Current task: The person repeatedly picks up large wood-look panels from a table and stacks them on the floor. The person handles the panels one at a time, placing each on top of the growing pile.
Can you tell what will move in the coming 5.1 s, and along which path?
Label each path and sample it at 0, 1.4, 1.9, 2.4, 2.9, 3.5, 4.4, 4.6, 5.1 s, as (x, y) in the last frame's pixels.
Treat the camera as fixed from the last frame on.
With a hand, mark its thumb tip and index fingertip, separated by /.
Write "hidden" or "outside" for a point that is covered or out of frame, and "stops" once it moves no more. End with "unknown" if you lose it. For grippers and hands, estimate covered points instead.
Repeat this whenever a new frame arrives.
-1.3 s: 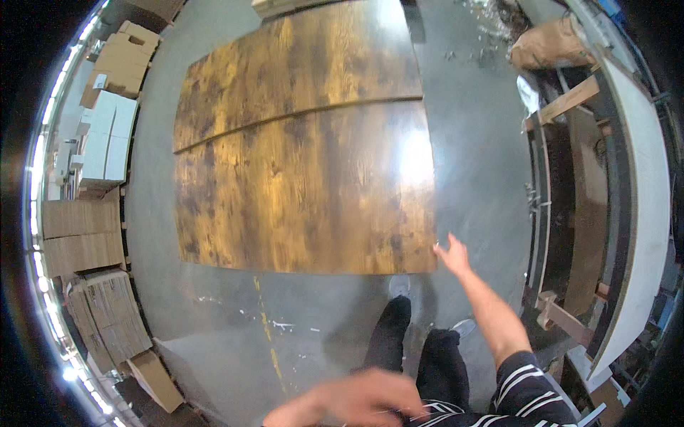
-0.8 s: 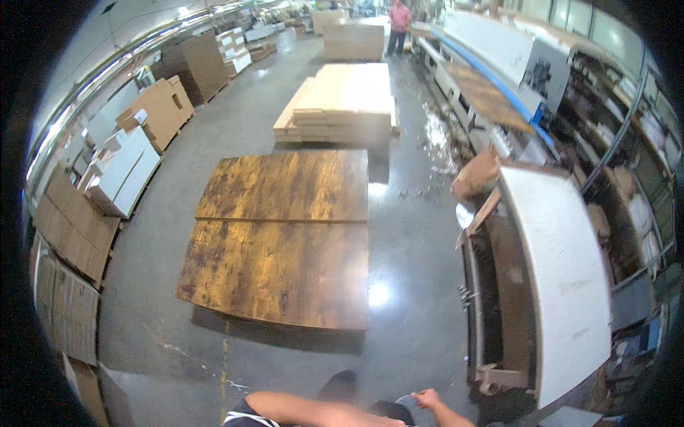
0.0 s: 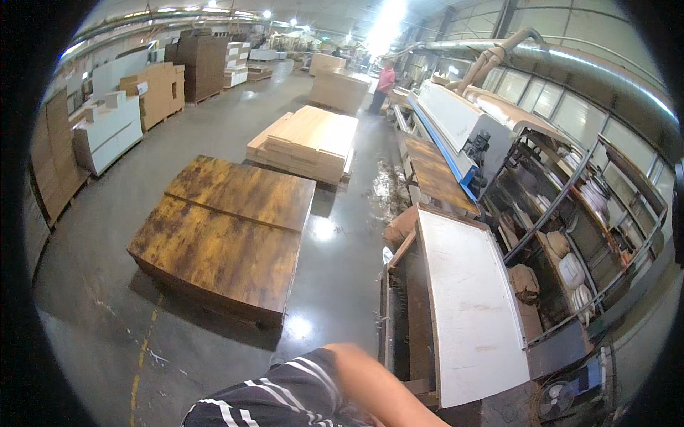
rustic brown wood-look panel: (435, 176) (435, 176) (435, 176) (457, 248) (454, 263) (443, 303) (386, 367) (364, 364) (289, 317)
left hand: outside (366, 347)/(379, 359) (374, 333)/(378, 337) (266, 342)/(266, 343) (269, 338)/(270, 340) (351, 332)/(344, 327) (325, 368)/(316, 371) (303, 371)/(298, 370) (249, 366)/(242, 374)
right hand: (353, 385)/(354, 391) (359, 356)/(357, 360) (409, 316)/(409, 318) (436, 295)/(433, 302) (421, 329)/(419, 333) (390, 425)/(386, 426) outside outside (414, 404)/(421, 416)

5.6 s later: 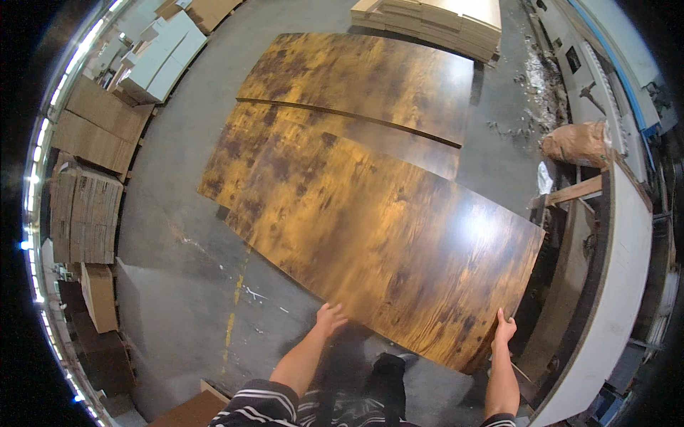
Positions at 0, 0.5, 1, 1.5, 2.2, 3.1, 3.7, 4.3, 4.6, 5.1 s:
rustic brown wood-look panel: (376, 235) (344, 195) (344, 180) (355, 182) (343, 181) stops
rustic brown wood-look panel: (607, 28) (607, 28) (607, 28) (607, 28) (607, 28) (607, 28) (607, 28) (607, 28) (607, 28) (635, 206)
left hand: (341, 305)/(330, 304) (332, 274)/(325, 277) (313, 244)/(312, 255) (304, 242)/(303, 251) (369, 336)/(366, 328) (444, 352)/(442, 344) (472, 312)/(469, 305) (438, 298)/(430, 293) (462, 298)/(452, 295) (474, 301)/(467, 294)
right hand: (501, 310)/(512, 318) (461, 261)/(474, 264) (444, 236)/(456, 239) (433, 232)/(449, 236) (416, 339)/(421, 341) (448, 398)/(444, 400) (477, 377)/(473, 379) (581, 298)/(574, 297) (609, 270)/(595, 274) (601, 289)/(596, 288)

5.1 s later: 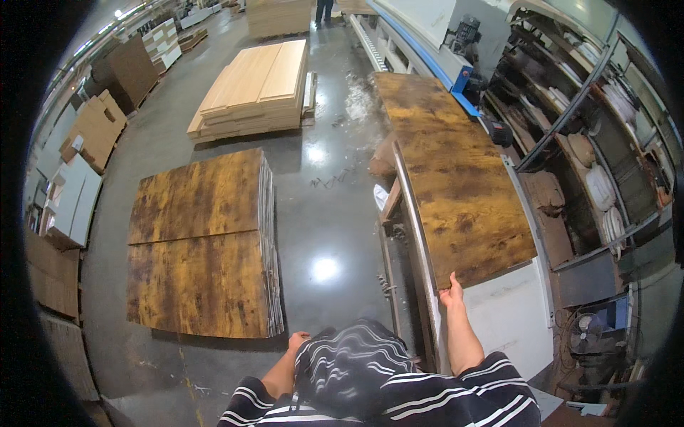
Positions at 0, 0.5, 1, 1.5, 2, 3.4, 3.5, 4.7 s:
rustic brown wood-look panel: (454, 171) (458, 205) (444, 265) (430, 340) (407, 376) (237, 327) (235, 325) (202, 289)
left hand: (311, 339)/(307, 336) (308, 360)/(303, 356) (318, 348)/(315, 344) (375, 333)/(370, 329) (345, 370)/(341, 371) (229, 369)/(224, 373) (227, 366)/(223, 370) (189, 336)/(194, 342)
right hand: (455, 271)/(450, 273) (455, 314)/(450, 315) (415, 378)/(412, 376) outside outside (358, 354)/(369, 356) (352, 348)/(363, 350) (271, 305)/(281, 306)

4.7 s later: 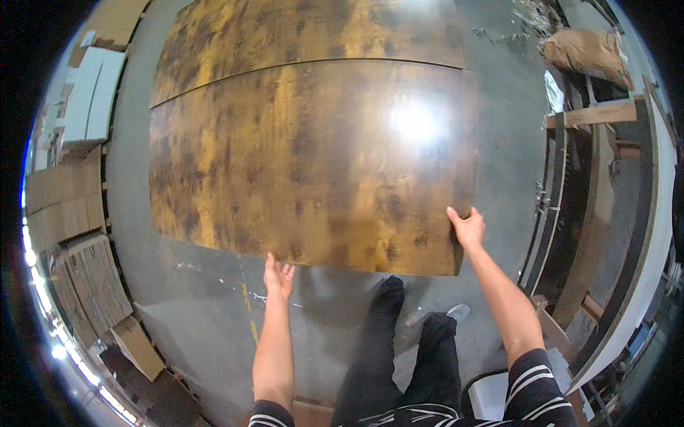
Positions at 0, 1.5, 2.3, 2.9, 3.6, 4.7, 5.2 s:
rustic brown wood-look panel: (310, 169) (288, 159) stops
left hand: (268, 255)/(271, 257) (418, 352)/(405, 338) (491, 334)/(492, 322) (461, 309)/(449, 302) (491, 293)/(484, 283) (472, 300)/(464, 293) (459, 308)/(453, 304)
right hand: (451, 210)/(462, 210) (488, 358)/(487, 358) (494, 370)/(495, 369) (552, 319)/(549, 318) (632, 224)/(624, 217) (630, 244)/(625, 241) (613, 287)/(609, 282)

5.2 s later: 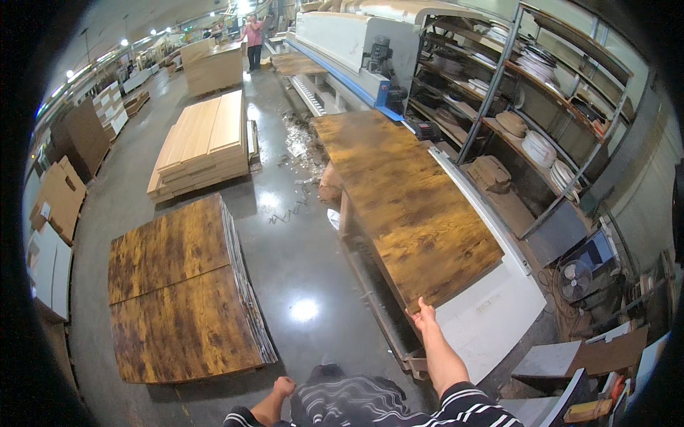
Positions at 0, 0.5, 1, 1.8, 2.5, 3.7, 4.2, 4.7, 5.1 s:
rustic brown wood-look panel: (406, 203) (438, 292) (440, 362) (379, 387) (259, 369) (192, 332) (193, 334) (185, 329) (179, 333)
left hand: (295, 385)/(294, 385) (329, 368)/(326, 369) (347, 332)/(341, 338) (319, 405)/(311, 411) (254, 415)/(255, 422) (224, 384)/(223, 387) (206, 384)/(209, 387) (249, 420)/(250, 423) outside
right hand: (421, 298)/(418, 298) (420, 388)/(419, 387) outside (492, 418)/(496, 424) (424, 379)/(436, 379) (278, 330)/(290, 325) (251, 340)/(262, 337) (264, 349)/(276, 342) (309, 392)/(321, 387)

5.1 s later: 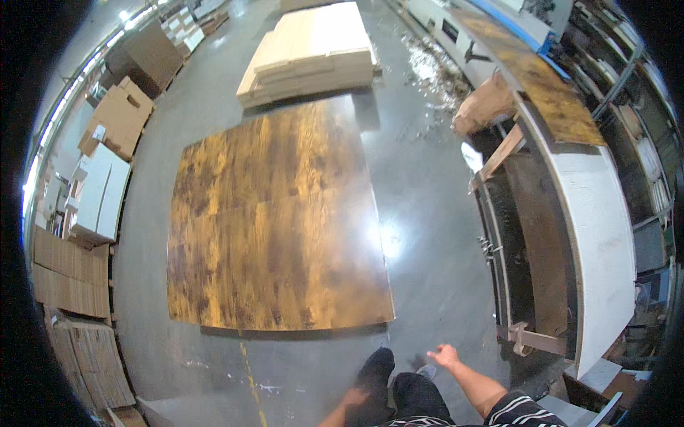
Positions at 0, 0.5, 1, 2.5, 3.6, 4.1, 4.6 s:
rustic brown wood-look panel: (534, 80) (534, 80) (534, 80) (534, 80) (568, 213) (555, 297) (531, 349)
left hand: (371, 394)/(367, 389) (381, 395)/(378, 390) (415, 394)/(411, 387) (440, 387)/(431, 382) (433, 359)/(427, 353) (509, 303)/(493, 299) (479, 367)/(470, 369)
right hand: (427, 354)/(438, 348) (452, 395)/(458, 392) (464, 403)/(465, 403) (576, 263)/(566, 267) (550, 341)/(544, 339) outside outside

